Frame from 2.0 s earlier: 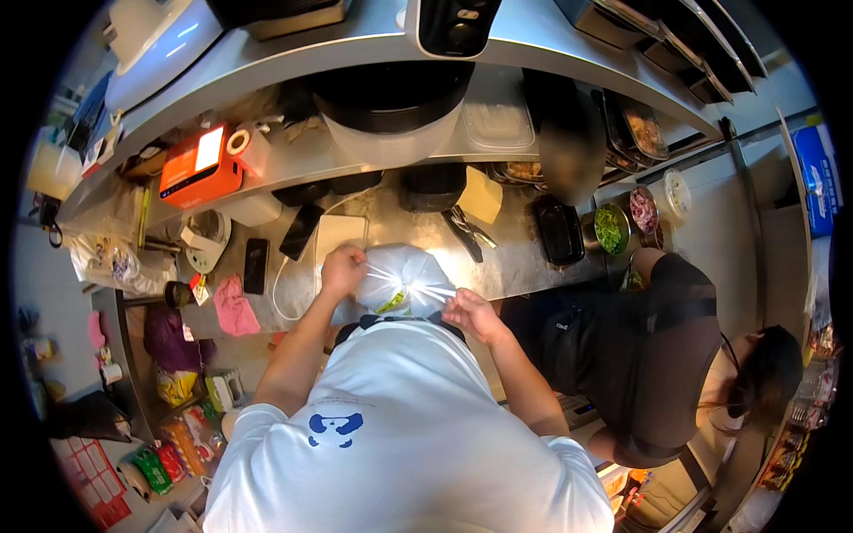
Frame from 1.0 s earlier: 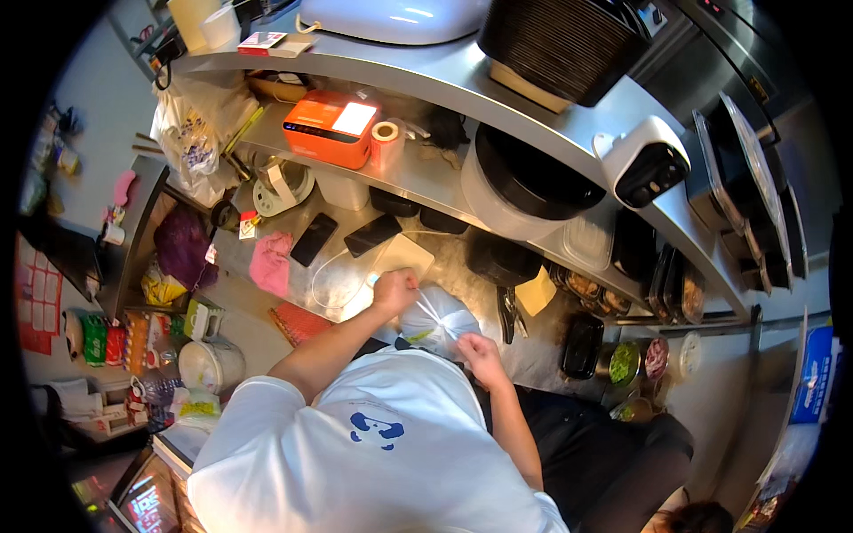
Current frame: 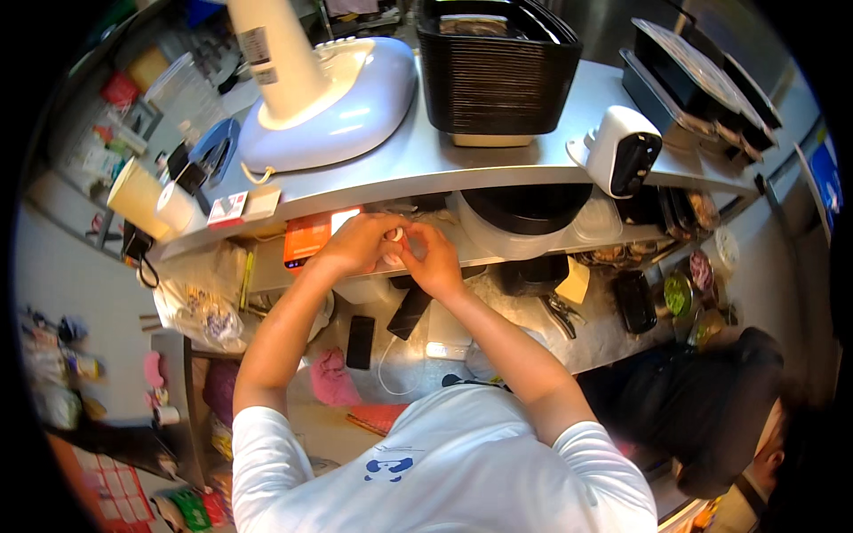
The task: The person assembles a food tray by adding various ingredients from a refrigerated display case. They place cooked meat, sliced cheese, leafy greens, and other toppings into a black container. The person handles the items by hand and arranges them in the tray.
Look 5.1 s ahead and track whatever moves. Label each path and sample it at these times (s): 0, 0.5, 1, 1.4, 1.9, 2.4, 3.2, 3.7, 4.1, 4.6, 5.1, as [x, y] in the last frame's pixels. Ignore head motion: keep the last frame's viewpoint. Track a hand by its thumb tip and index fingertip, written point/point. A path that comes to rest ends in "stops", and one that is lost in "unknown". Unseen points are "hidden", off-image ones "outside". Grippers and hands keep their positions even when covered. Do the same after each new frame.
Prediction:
white plastic takeout bag: [490, 357] [490, 357] [490, 357] [524, 356] [522, 359] [508, 366] [512, 358] [511, 357] [499, 360] [501, 360] [476, 358]
red sticker strip: hidden hidden [474, 301] [602, 373] [557, 355] [498, 341] [493, 345] [491, 348] [492, 345] [490, 342] hidden
left hand: [396, 252]/[406, 226] [390, 256]/[398, 232] [378, 248]/[404, 216] [502, 378]/[495, 346] [497, 346]/[494, 345] [487, 344]/[489, 344] [495, 341]/[492, 335] [487, 335]/[484, 334] [487, 334]/[484, 332] [486, 340]/[483, 337] [502, 316]/[499, 316]
right hand: [401, 247]/[411, 229] [402, 248]/[404, 243] [486, 308]/[496, 304] [603, 377]/[615, 375] [555, 357]/[568, 347] [497, 346]/[503, 331] [497, 355]/[495, 352] [492, 366]/[506, 352] [506, 348]/[510, 347] [494, 350]/[494, 342] [507, 344]/[506, 343]

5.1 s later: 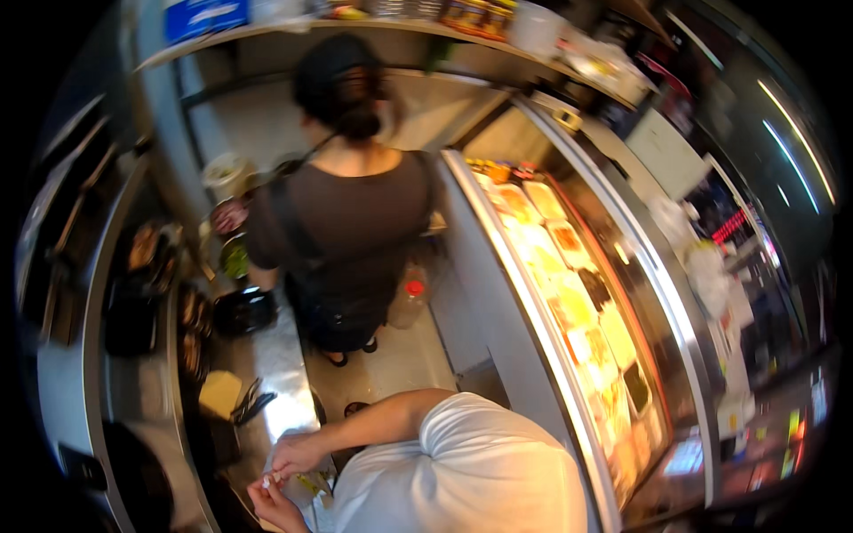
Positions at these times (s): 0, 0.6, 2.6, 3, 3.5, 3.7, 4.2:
white plastic takeout bag: [313, 493] [508, 307] [665, 217] stops
paper order receipt: hidden hidden hidden hidden [755, 406] [750, 367] [659, 287]
left hand: [264, 478]/[265, 480] [355, 404]/[347, 394] [506, 300]/[501, 300] [526, 314]/[517, 315] [557, 369]/[553, 369] [542, 363]/[542, 361] [507, 334]/[505, 331]
right hand: [286, 483]/[286, 480] [552, 280]/[545, 283] [701, 181]/[706, 182] [770, 357]/[778, 354] [756, 408]/[766, 403] [751, 372]/[763, 363] [664, 293]/[672, 274]

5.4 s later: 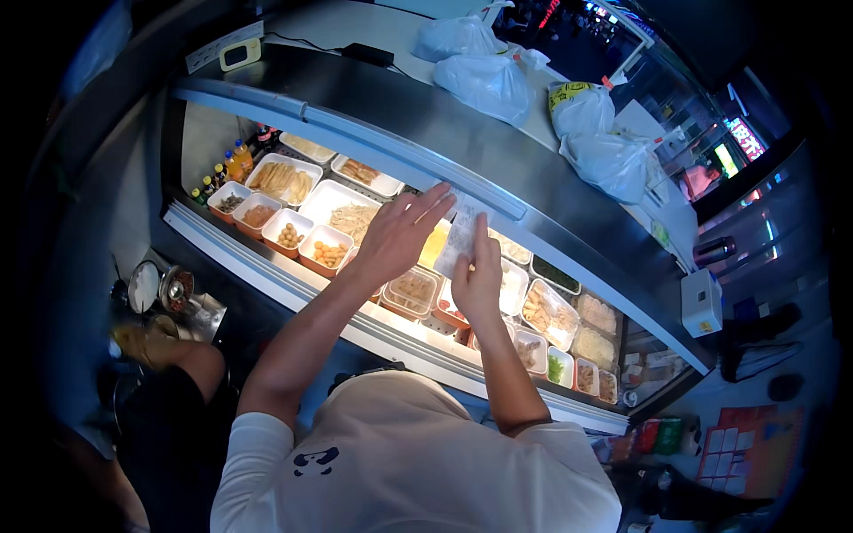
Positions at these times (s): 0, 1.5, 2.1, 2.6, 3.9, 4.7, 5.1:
paper order receipt: [458, 240] [451, 222] [433, 231] hidden hidden hidden hidden
left hand: [422, 226]/[447, 200] [430, 252]/[431, 249] [402, 270]/[406, 248] [347, 474]/[350, 471] outside outside outside
right hand: [469, 257]/[485, 216] [485, 258]/[476, 200] [435, 323]/[424, 296] [398, 398]/[381, 396] unknown

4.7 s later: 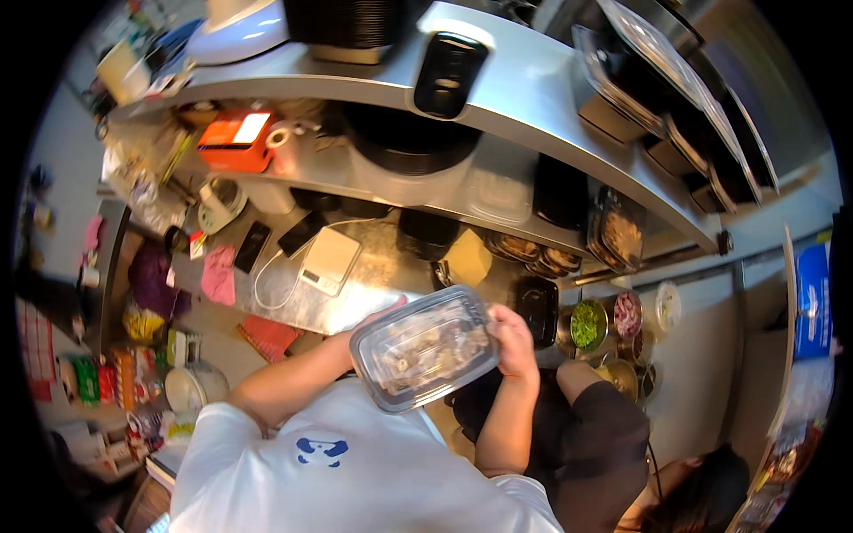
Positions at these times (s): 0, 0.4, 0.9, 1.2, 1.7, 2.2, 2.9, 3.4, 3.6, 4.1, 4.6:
black container of cooked meat: [425, 349] [357, 345] [277, 343] [284, 343] [361, 297] [374, 305] [366, 300] [366, 287] [364, 290] [375, 295] [375, 295]
clear plastic lid: [425, 346] [377, 342] [313, 350] [319, 349] [348, 352] [511, 184] hidden hidden hidden hidden hidden
white charging cable: [259, 300] [259, 300] [259, 300] [259, 300] [259, 300] [259, 300] [259, 300] [269, 274] [265, 267] hidden hidden
left hand: [403, 301]/[436, 322] [376, 309]/[403, 317] [324, 308]/[349, 318] [332, 301]/[363, 318] [358, 271]/[400, 282] [362, 287]/[376, 285] [282, 304]/[287, 311] [268, 279]/[268, 273] [273, 277]/[271, 270] [282, 268]/[278, 256] [289, 261]/[287, 259]
right hand: [489, 326]/[484, 321] [405, 282]/[406, 279] [313, 278]/[325, 278] [319, 277]/[334, 278] [363, 324]/[370, 301] [533, 212]/[541, 211] [462, 292]/[465, 277] [346, 323]/[348, 310] [345, 325]/[351, 308] [324, 253]/[338, 242] [320, 243]/[332, 224]

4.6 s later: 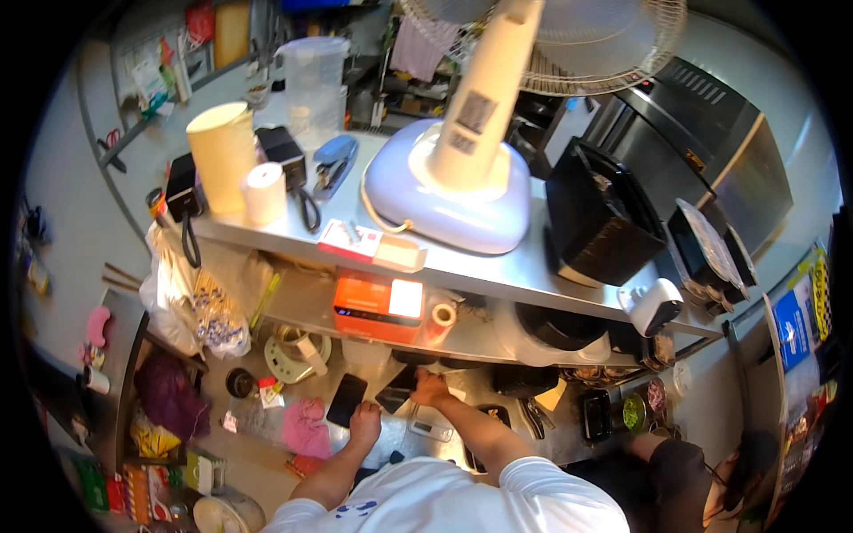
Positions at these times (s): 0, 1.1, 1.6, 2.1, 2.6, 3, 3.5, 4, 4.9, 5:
smartphone with colorful wallpaper: [397, 389] [407, 384] [387, 393] [385, 401] stops
left hand: [379, 411]/[375, 409] [407, 399]/[401, 372] [396, 408]/[384, 378] [381, 431]/[367, 411] [327, 510]/[328, 514] [318, 497]/[318, 496] [332, 499]/[332, 497] [380, 474]/[375, 470] [399, 344]/[393, 325] [386, 334]/[376, 319]
right hand: [412, 393]/[418, 373] [474, 474]/[476, 470] [498, 526]/[498, 528] [509, 511]/[507, 509] [490, 507]/[490, 505] [482, 498]/[482, 498] [490, 507]/[488, 507] [498, 529]/[494, 528] outside outside

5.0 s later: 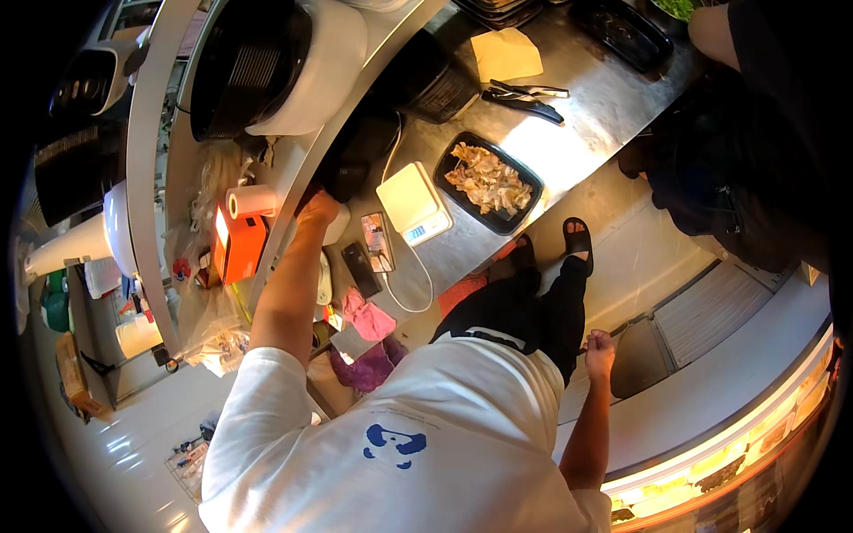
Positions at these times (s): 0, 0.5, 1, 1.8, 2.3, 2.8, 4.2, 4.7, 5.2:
left hand: [329, 193]/[319, 191] [342, 195]/[324, 178] [341, 175]/[340, 170] [425, 268]/[402, 216] [523, 311]/[536, 279] [512, 243]/[506, 240] [570, 223]/[571, 218] [568, 220]/[570, 216] [496, 257]/[501, 258]
right hand: [590, 334]/[591, 331] [602, 304]/[603, 299] [624, 328]/[627, 325] [437, 265]/[414, 248] [528, 201]/[550, 156] [546, 179]/[545, 166] [607, 158]/[596, 139] [617, 155]/[607, 137] [553, 198]/[556, 197]

